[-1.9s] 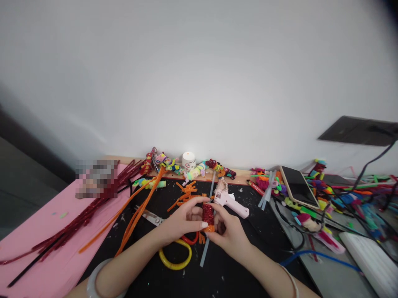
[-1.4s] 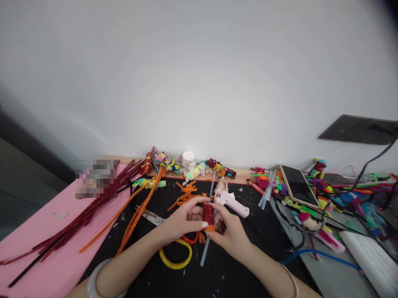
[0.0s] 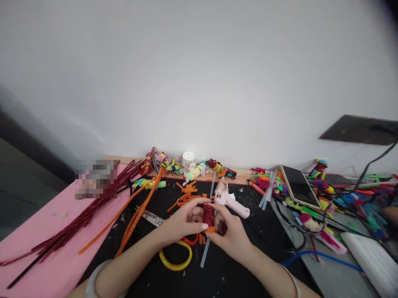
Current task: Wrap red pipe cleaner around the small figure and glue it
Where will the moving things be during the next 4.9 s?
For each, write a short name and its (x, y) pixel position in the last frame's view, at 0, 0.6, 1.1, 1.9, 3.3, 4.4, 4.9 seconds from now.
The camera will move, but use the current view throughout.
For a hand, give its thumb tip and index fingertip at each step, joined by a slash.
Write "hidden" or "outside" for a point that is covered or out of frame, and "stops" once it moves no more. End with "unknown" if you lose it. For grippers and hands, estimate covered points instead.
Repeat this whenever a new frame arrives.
left hand: (208, 227)/(212, 203) (209, 228)/(211, 201) (208, 229)/(212, 203) (210, 230)/(212, 202) (181, 184)/(186, 182) (177, 184)/(176, 180) (129, 174)/(123, 174)

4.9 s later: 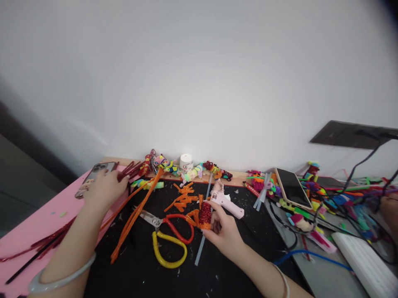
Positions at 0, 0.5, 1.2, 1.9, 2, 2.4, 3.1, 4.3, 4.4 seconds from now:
small red and orange pipe cleaner figure: (205, 215) (204, 216) (205, 214) (201, 215) (201, 215) (201, 215) (200, 214) (195, 208) (196, 209)
red glitter pipe cleaner: hidden hidden (172, 194) (194, 199) (200, 206) (238, 204) (237, 249) (233, 249) (233, 253)
right hand: (203, 230)/(203, 203) (202, 230)/(202, 203) (203, 229)/(203, 202) (208, 218)/(205, 209) (207, 219)/(204, 211) (220, 202)/(213, 213) (217, 202)/(208, 215) (214, 215)/(205, 208) (211, 219)/(203, 205)

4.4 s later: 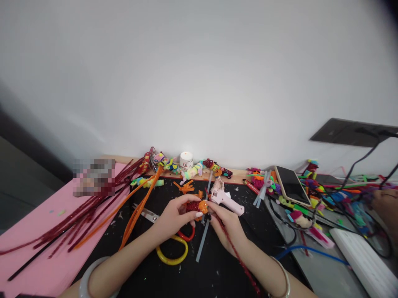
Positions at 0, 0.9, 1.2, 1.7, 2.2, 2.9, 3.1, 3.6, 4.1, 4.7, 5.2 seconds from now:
small red and orange pipe cleaner figure: (197, 207) (184, 190) (184, 191) (183, 189) (185, 195) stops
red glitter pipe cleaner: (235, 250) (200, 262) stops
pale pink hot glue gun: (223, 197) (221, 196) (221, 197) (227, 186) (239, 186) (220, 201) stops
left hand: (200, 213)/(200, 202) (189, 192)/(185, 184) (189, 193)/(186, 184) (189, 194)/(187, 182) (192, 201)/(190, 191) (192, 202)/(190, 193) (191, 202)/(189, 193) (187, 199)/(190, 193) stops
right hand: (212, 217)/(204, 203) (227, 208)/(222, 187) (229, 207)/(226, 193) (239, 195)/(234, 180) (230, 195)/(230, 189) (212, 211)/(215, 214) (212, 210)/(213, 211) (212, 211)/(213, 212) (212, 212)/(215, 215) stops

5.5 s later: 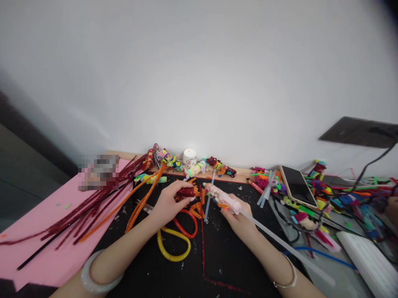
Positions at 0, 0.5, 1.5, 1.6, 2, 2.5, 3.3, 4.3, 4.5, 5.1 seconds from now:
small red and orange pipe cleaner figure: (188, 192) (192, 194) (201, 208) stops
pale pink hot glue gun: (225, 199) (228, 190) (230, 192) stops
left hand: (192, 197)/(193, 188) (195, 200)/(196, 189) (203, 214)/(207, 204) (204, 213)/(206, 203) (206, 213)/(204, 203) (207, 213)/(206, 203) (204, 209)/(204, 206) (204, 208)/(205, 204) (204, 209)/(203, 201) (203, 209)/(202, 204)
right hand: (222, 206)/(220, 204) (235, 199)/(233, 187) (209, 218)/(206, 210) (210, 218)/(206, 212) (210, 216)/(207, 207) stops

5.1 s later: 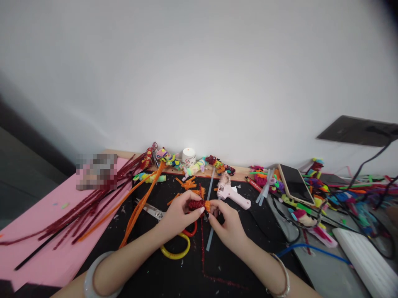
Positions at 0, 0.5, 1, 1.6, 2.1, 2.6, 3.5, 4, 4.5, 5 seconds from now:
small red and orange pipe cleaner figure: (199, 205) (199, 205) (199, 205) (198, 204) (198, 203) (192, 197) (192, 196) (189, 192) (185, 188) (192, 191)
red glitter pipe cleaner: (203, 258) (203, 258) (203, 258) (203, 258) (203, 258) (203, 258) (203, 258) (203, 258) (198, 252) (243, 255)
left hand: (203, 208)/(201, 203) (203, 207)/(200, 203) (203, 207)/(200, 204) (202, 207)/(200, 202) (201, 205)/(198, 201) (197, 200)/(195, 195) (197, 199)/(194, 195) (193, 192)/(190, 190) (190, 188)/(188, 186) (189, 189)/(188, 187)
right hand: (211, 214)/(207, 207) (211, 214)/(206, 207) (211, 215)/(206, 207) (212, 215)/(206, 206) (213, 214)/(207, 203) (219, 206)/(212, 204) (212, 213)/(213, 223) (209, 226)/(198, 218) (211, 221)/(206, 221) (217, 219)/(213, 221)

